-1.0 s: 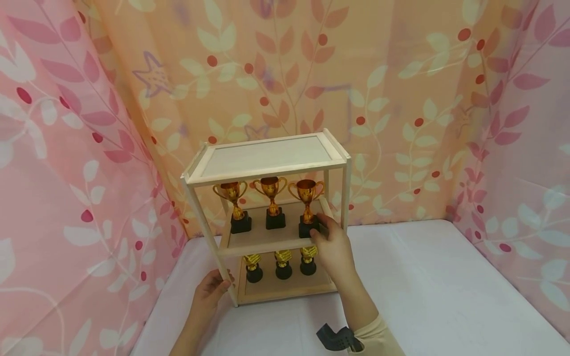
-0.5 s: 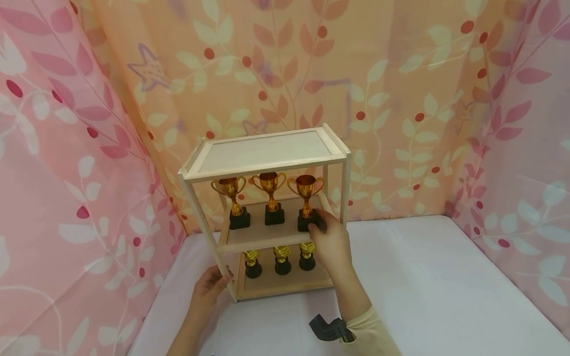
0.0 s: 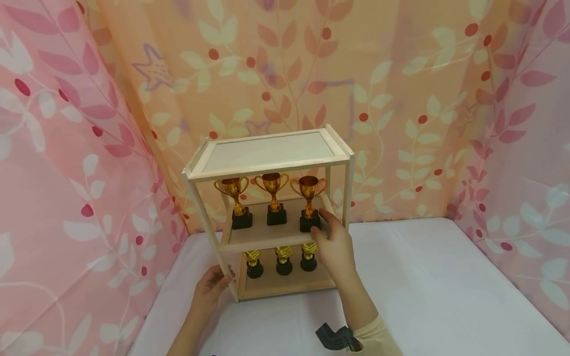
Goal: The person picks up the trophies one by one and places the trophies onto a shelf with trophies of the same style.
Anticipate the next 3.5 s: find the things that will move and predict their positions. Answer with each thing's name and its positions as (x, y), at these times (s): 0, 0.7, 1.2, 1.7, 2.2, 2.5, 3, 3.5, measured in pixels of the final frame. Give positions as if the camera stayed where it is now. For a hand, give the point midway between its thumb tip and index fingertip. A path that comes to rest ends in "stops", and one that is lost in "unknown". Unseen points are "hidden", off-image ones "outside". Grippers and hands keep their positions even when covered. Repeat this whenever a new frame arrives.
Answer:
right hand: (315, 219) (317, 227) (325, 244) (344, 250) (358, 249) (366, 248) (387, 250) (403, 255)

